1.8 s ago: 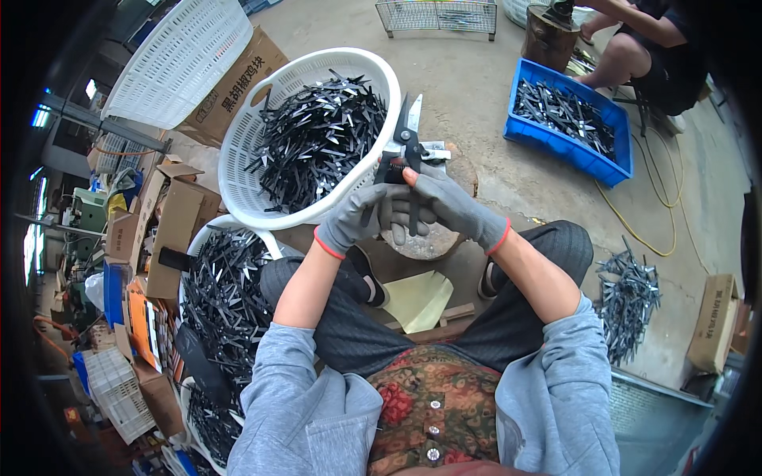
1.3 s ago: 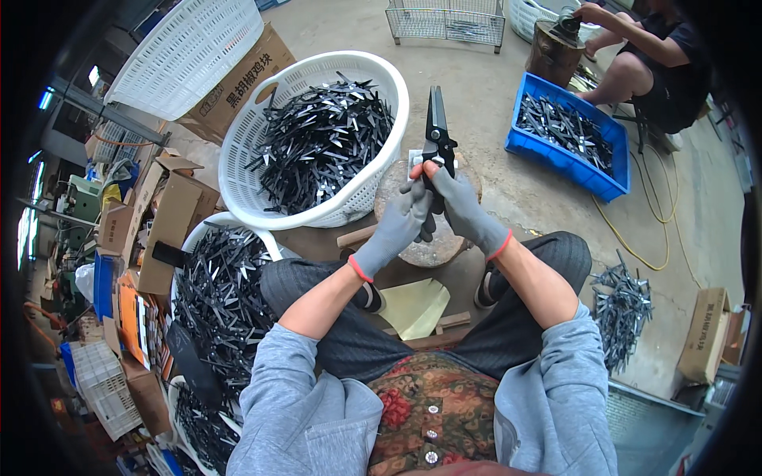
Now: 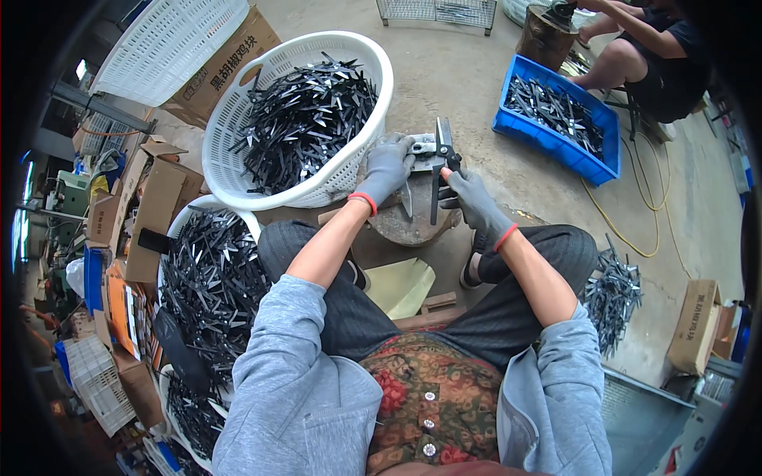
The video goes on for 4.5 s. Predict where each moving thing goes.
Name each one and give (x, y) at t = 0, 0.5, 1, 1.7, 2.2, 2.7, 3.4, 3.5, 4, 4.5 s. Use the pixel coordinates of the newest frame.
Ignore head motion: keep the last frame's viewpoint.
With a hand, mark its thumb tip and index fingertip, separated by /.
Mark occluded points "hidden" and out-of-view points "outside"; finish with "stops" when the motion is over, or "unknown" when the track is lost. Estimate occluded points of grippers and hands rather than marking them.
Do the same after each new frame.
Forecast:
black metal shears: (444, 155) (431, 188) (425, 193) (426, 192) (428, 190) (428, 183) (440, 134) (433, 143) (425, 147) (458, 183)
hammer with wooden handle: (386, 202) (379, 207) (388, 175) (375, 167) (372, 157) (364, 175) (379, 196) stops
small metal anvil jig: (423, 150) (418, 169) stops
left hand: (411, 158)/(412, 142) (356, 210)/(362, 178) (379, 196)/(370, 195) (374, 185)/(360, 182) (374, 177)/(361, 172) (361, 194)/(351, 186) (412, 190)/(416, 208) (414, 204)/(420, 197) (427, 208)/(432, 195) (364, 157)/(379, 168)
right hand: (443, 168)/(434, 176) (434, 201)/(431, 205) (431, 195)/(428, 208) (429, 195)/(428, 207) (432, 193)/(430, 205) (432, 189)/(430, 202) (422, 159)/(408, 163) (409, 166)/(401, 176) (412, 169)/(415, 166) (452, 184)/(445, 194)

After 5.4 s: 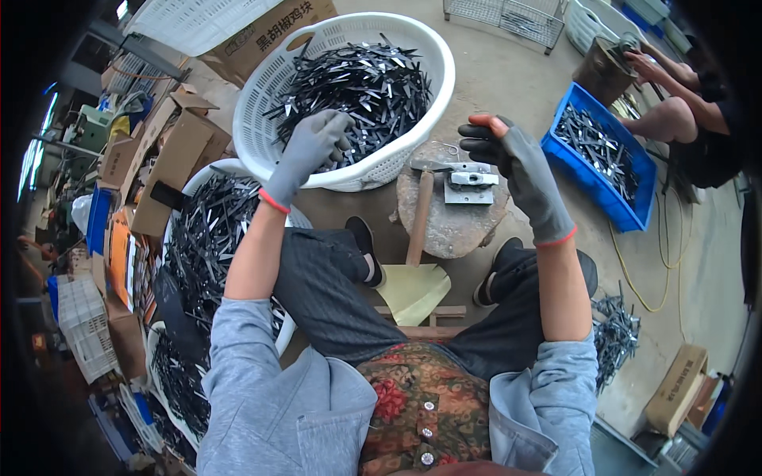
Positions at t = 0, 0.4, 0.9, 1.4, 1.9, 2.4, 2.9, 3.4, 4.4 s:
black metal shears: hidden hidden hidden (315, 145) (441, 106) (473, 105) (478, 102) (491, 99) (468, 203)
hammer with wooden handle: (421, 211) (421, 211) (421, 211) (421, 211) (421, 211) (421, 211) (421, 211) (421, 211) (406, 174)
left hand: (345, 115)/(351, 129) (308, 147)/(306, 147) (333, 188)/(332, 192) (312, 135)/(316, 140) (405, 139)/(411, 167) (432, 165)/(430, 190) (436, 152)/(444, 169) (454, 176)/(451, 187) (407, 184)/(403, 175)
right hand: (502, 119)/(473, 121) (488, 114)/(461, 121) (477, 131)/(461, 142) (475, 125)/(459, 136) (445, 125)/(410, 125) (456, 127)/(431, 123) (459, 122)/(440, 118) (472, 119)/(483, 124) (471, 214)/(466, 222)

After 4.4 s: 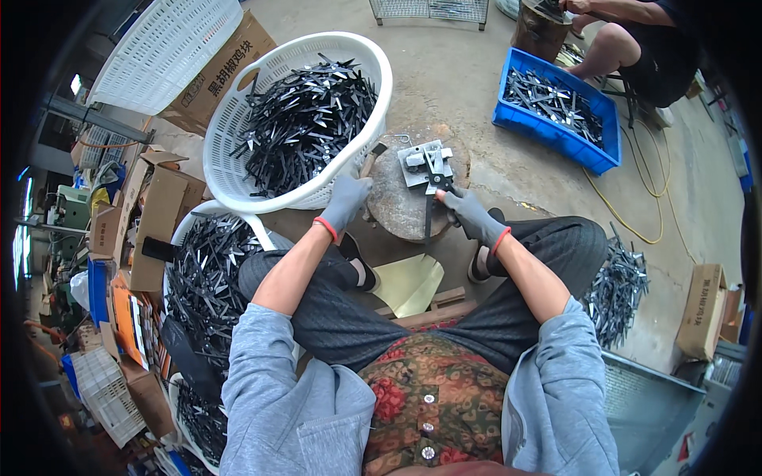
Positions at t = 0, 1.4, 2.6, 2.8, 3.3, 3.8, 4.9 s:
black metal shears: (433, 182) (427, 174) (452, 119) (452, 117) (446, 156) hidden hidden
hammer with wooden handle: (367, 169) (366, 172) (374, 192) stops
left hand: (371, 179)/(366, 172) (369, 180)/(356, 172) (415, 203)/(408, 206) (413, 202)/(406, 202) (390, 180)/(385, 186) (378, 172)/(376, 171) (334, 110)/(327, 119)
right hand: (439, 191)/(437, 201) (431, 176)/(427, 193) (429, 134)/(434, 140) (426, 133)/(424, 135) (437, 153)/(427, 162) (473, 77)/(451, 83) (469, 75)/(446, 96)

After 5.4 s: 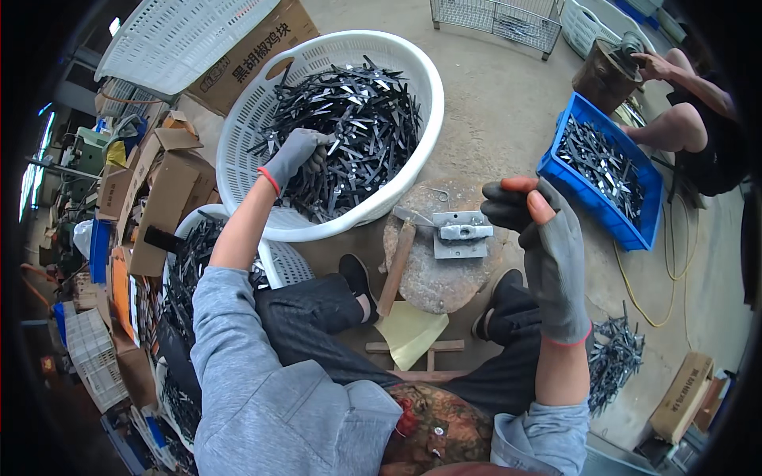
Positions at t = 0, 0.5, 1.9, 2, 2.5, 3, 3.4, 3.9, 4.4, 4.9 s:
black metal shears: (324, 148) (367, 267) (433, 197) (433, 196) (458, 218) (453, 243) (451, 245) (452, 245) (461, 233) (473, 219)
hammer with wooden handle: (398, 262) (398, 262) (398, 262) (398, 262) (398, 262) (390, 229) (411, 220) (423, 227) (396, 225) (401, 260)
left hand: (331, 135)/(323, 151) (324, 248)/(307, 253) (442, 278)/(448, 248) (443, 278)/(448, 243) (425, 269)/(413, 276) (390, 249)/(377, 230) (409, 239)/(402, 234) (423, 250)/(415, 239) (397, 238)/(384, 224) (427, 268)/(423, 291)
right hand: (540, 192)/(507, 183) (418, 272)/(421, 266) (420, 237)/(422, 234) (422, 235)/(425, 233) (465, 234)/(449, 228) (460, 248)/(454, 262) (455, 248)/(450, 260) (456, 250)/(452, 261) (467, 238)/(460, 249) (487, 262)/(444, 224)

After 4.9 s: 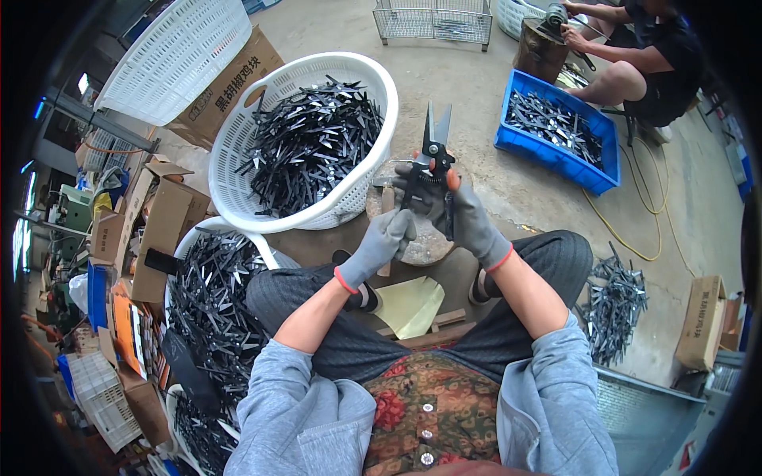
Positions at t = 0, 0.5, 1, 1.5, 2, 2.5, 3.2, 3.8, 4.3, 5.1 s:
black metal shears: (433, 155) (415, 166) (416, 167) (471, 186) hidden hidden hidden hidden hidden hidden
black metal shears: hidden hidden hidden hidden hidden hidden hidden (313, 112) (374, 130) (402, 128)
left hand: (407, 208)/(410, 234) (421, 231)/(427, 227) (427, 226)/(431, 226) (389, 199)/(394, 198) (387, 203)/(393, 203) (325, 184)/(322, 187) (309, 117)/(310, 112) (322, 116)/(324, 122) (359, 147)/(369, 145) (406, 204)/(406, 191)
right hand: (449, 174)/(412, 161) (396, 192)/(405, 190) (401, 192)/(406, 189) (463, 179)/(456, 193) (486, 108)/(470, 119) (423, 130)/(411, 137) (428, 164)/(431, 162) (429, 148)/(429, 147) (398, 143)/(409, 170) (384, 164)/(380, 172)

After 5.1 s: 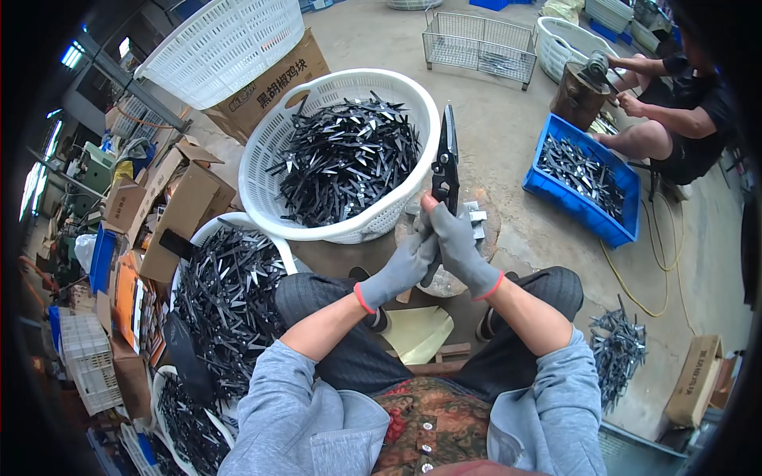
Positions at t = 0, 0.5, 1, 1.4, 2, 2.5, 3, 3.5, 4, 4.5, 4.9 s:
black metal shears: (445, 164) (425, 178) (460, 178) (459, 228) (453, 241) (454, 234) (461, 223) (472, 173) (460, 181) (457, 188) (446, 195)
hammer with wooden handle: (405, 233) (405, 233) (405, 233) (405, 230) (434, 217) (431, 211) (404, 228) (417, 239) stops
left hand: (437, 238)/(437, 225) (441, 246)/(443, 219) (434, 236)/(430, 249) (403, 249)/(393, 237) (432, 229)/(419, 226) (430, 224)/(418, 219) (407, 241)/(396, 237) (434, 235)/(435, 258) (447, 247)/(449, 265) (451, 247)/(454, 264) (444, 248)/(445, 262)
right hand: (425, 197)/(419, 204) (417, 210)/(422, 212) (475, 187)/(451, 208) (469, 237)/(465, 247) (465, 244)/(460, 257) (463, 244)/(459, 257) (470, 232)/(463, 248) (478, 207)/(458, 195) (447, 211)/(438, 212) (444, 215)/(439, 219) (437, 228)/(429, 215)

